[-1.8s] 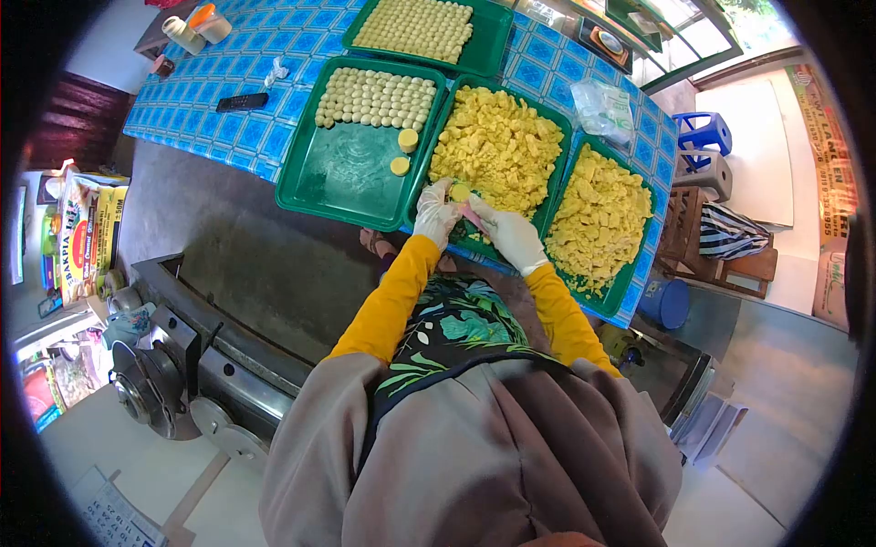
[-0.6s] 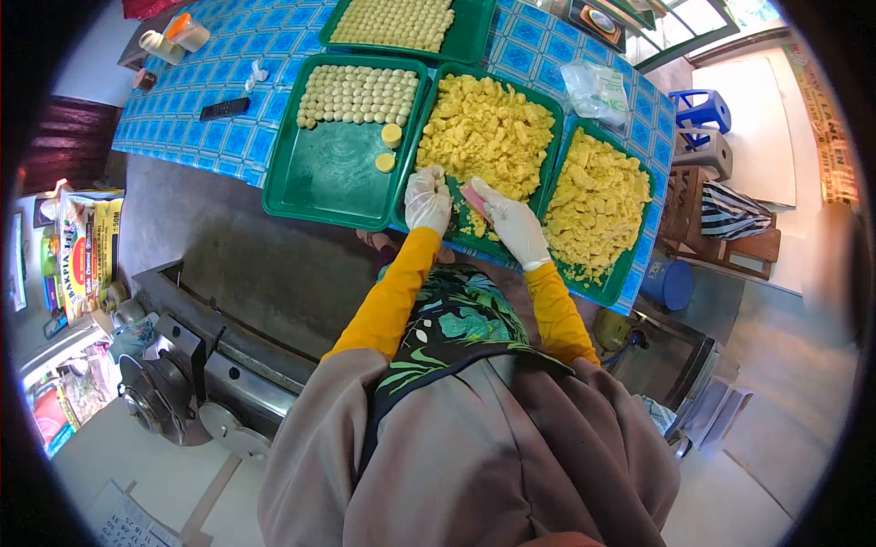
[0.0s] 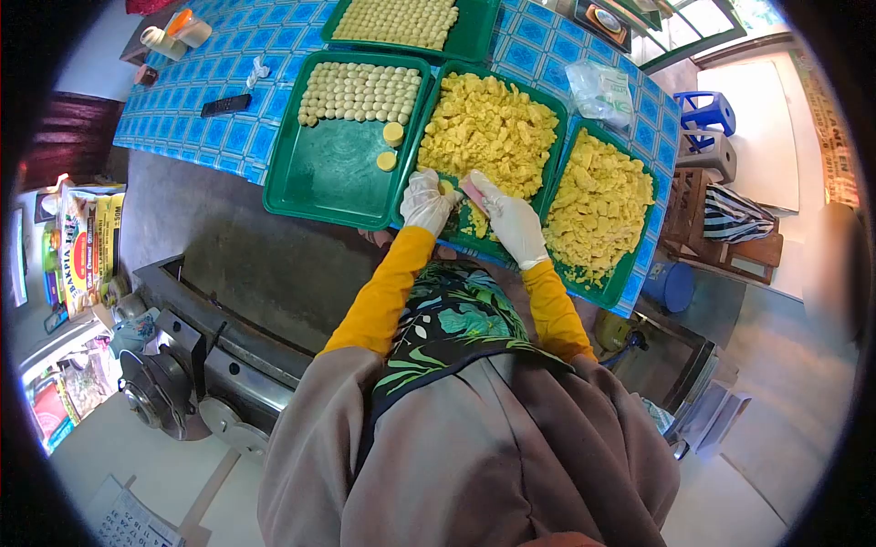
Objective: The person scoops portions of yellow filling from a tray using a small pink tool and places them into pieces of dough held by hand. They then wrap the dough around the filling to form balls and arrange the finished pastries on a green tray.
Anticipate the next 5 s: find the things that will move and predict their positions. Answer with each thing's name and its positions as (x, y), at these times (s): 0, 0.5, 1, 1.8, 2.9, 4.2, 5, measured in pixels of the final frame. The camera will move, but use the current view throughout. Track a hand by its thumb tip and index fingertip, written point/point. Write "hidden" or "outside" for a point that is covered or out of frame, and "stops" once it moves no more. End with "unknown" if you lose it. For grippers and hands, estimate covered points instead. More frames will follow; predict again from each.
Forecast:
pink plastic scraper: (474, 193) (447, 197) (459, 196) (478, 194) hidden (473, 213) (493, 230)
right hand: (486, 200)/(478, 174) (455, 203)/(447, 187) (503, 202)/(486, 168) (490, 216)/(480, 177) (489, 211)/(469, 175) (481, 206)/(479, 188) (454, 192)/(463, 188)

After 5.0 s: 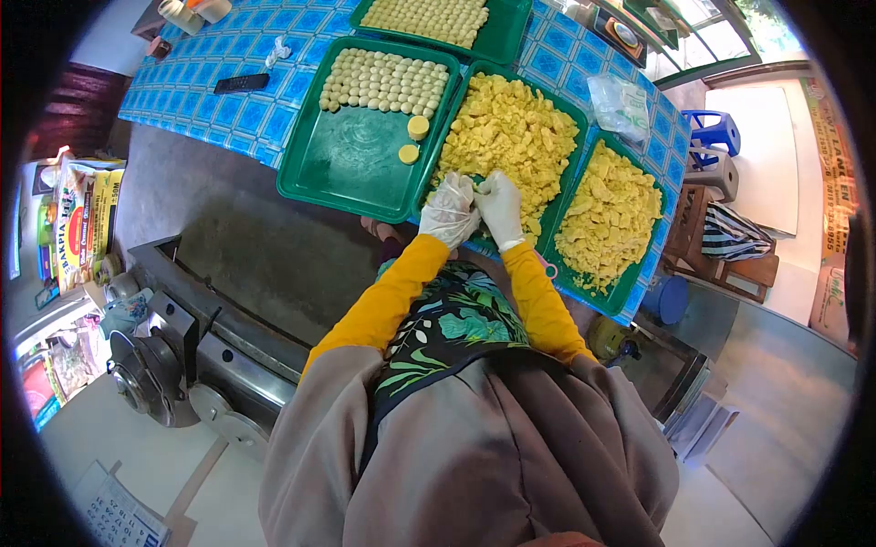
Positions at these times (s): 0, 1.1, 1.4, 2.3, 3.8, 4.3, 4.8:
pink plastic scraper: (539, 261) (539, 261) (539, 261) (539, 261) (511, 239) (497, 215) (469, 189)
left hand: (478, 206)/(467, 183) (474, 203)/(460, 188) (473, 206)/(461, 195) (501, 178)/(498, 158) (474, 225)/(468, 212) (479, 184)/(472, 178) (476, 193)/(467, 166)
right hand: (475, 191)/(484, 187) (403, 155)/(384, 133) (400, 154)/(379, 140) (531, 206)/(532, 199) (516, 235)/(520, 234) (510, 214)/(500, 197) (483, 197)/(477, 176)

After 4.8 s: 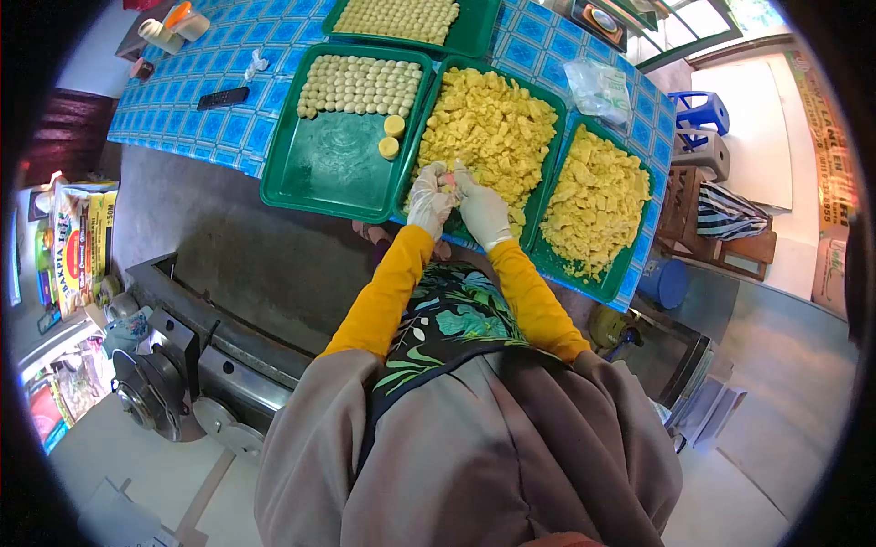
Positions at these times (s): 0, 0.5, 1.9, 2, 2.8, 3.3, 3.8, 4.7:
pink plastic scraper: (449, 183) (476, 194) (469, 205) hidden hidden hidden (472, 210) (485, 193)
small green round mold: hidden hidden hidden (463, 179) (429, 187) hidden hidden hidden
yellow filling disc: hidden hidden hidden hidden (450, 190) (407, 144) (388, 144) (388, 144)
left hand: (456, 187)/(446, 161) (453, 179)/(450, 179) (460, 186)/(448, 172) (460, 188)/(448, 174) (440, 184)/(420, 169) (451, 186)/(436, 161) (455, 190)/(437, 168) (467, 183)/(452, 162)
right hand: (463, 190)/(456, 171) (486, 193)/(479, 175) (473, 191)/(472, 180) (460, 180)/(459, 178) (446, 186)/(451, 174) (398, 142)/(390, 118) (396, 141)/(376, 108) (503, 204)/(495, 191)

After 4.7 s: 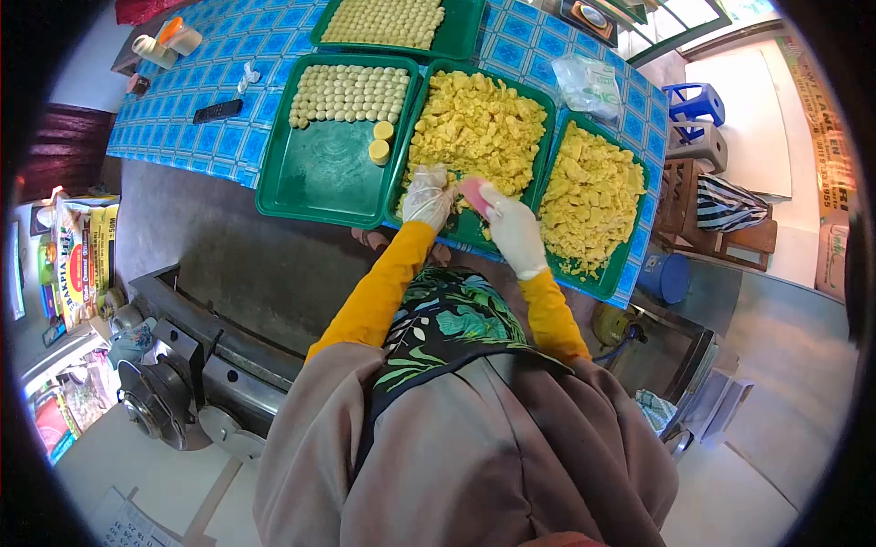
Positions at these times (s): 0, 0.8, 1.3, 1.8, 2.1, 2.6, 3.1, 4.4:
pink plastic scraper: (475, 194) (452, 197) (469, 193) (434, 178) (447, 187) (467, 214) (512, 230) (512, 230)
small green round mold: hidden hidden hidden hidden hidden (443, 182) (443, 177) (421, 188)
left hand: (458, 185)/(441, 165) (445, 187)/(429, 159) (447, 172)/(448, 153) (435, 187)/(427, 164) (436, 187)/(431, 165) (447, 191)/(440, 169) (444, 194)/(432, 180) (426, 192)/(411, 171)
right hand: (492, 204)/(484, 191) (464, 202)/(460, 189) (487, 194)/(476, 175) (450, 188)/(441, 170) (457, 193)/(449, 178) (485, 208)/(478, 196) (444, 178)/(453, 177) (433, 184)/(434, 168)

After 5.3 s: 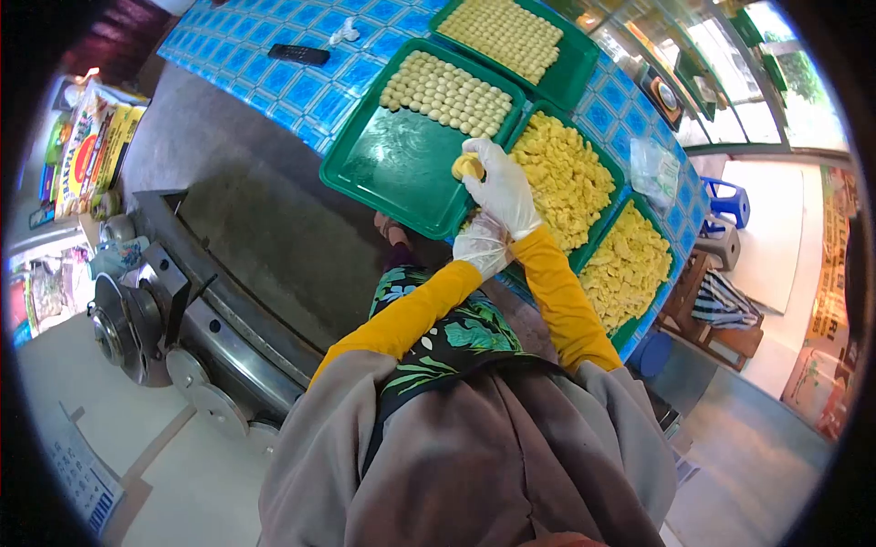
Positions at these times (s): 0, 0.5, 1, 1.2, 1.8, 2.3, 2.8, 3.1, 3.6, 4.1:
pink plastic scraper: (563, 286) (563, 286) (563, 286) (563, 286) (545, 262) (517, 214) (535, 254) (539, 242) (528, 217) (530, 250)
yellow filling disc: (468, 167) (447, 190) stops
left hand: (518, 235)/(508, 207) (476, 216)/(495, 206) (508, 236)/(500, 222) (535, 225)/(532, 200) (526, 219)/(528, 203) (517, 208)/(505, 190) (531, 239)/(524, 233) (528, 210)/(526, 204) (525, 223)/(517, 196) (529, 222)/(528, 197)
right hand: (470, 170)/(473, 144) (448, 183)/(448, 169) (486, 192)/(479, 173) (556, 244)/(559, 241) (549, 270)/(554, 258) (522, 226)/(521, 225) (541, 255)/(540, 254) (543, 253)/(542, 238) (534, 233)/(535, 212) (537, 250)/(534, 234)

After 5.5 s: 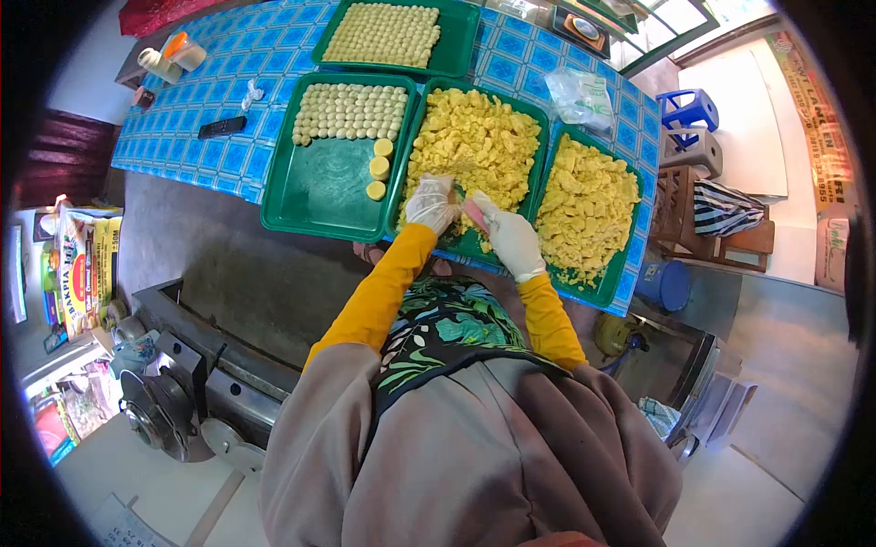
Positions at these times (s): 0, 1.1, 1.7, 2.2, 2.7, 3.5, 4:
pink plastic scraper: (475, 213) (468, 223) (520, 257) (520, 257) (520, 257) (520, 257) (488, 229)
small green round mold: (454, 196) (447, 200) (450, 190) (427, 198) hidden hidden hidden
left hand: (458, 200)/(449, 183) (450, 208)/(443, 188) (455, 204)/(444, 190) (435, 201)/(421, 186) (452, 214)/(440, 197) (466, 192)/(456, 170) (478, 188)/(478, 178)
right hand: (488, 216)/(476, 200) (476, 211)/(471, 197) (452, 194)/(457, 193) (439, 199)/(439, 183) (390, 188)/(386, 166) (499, 208)/(502, 198) (502, 235)/(501, 221)

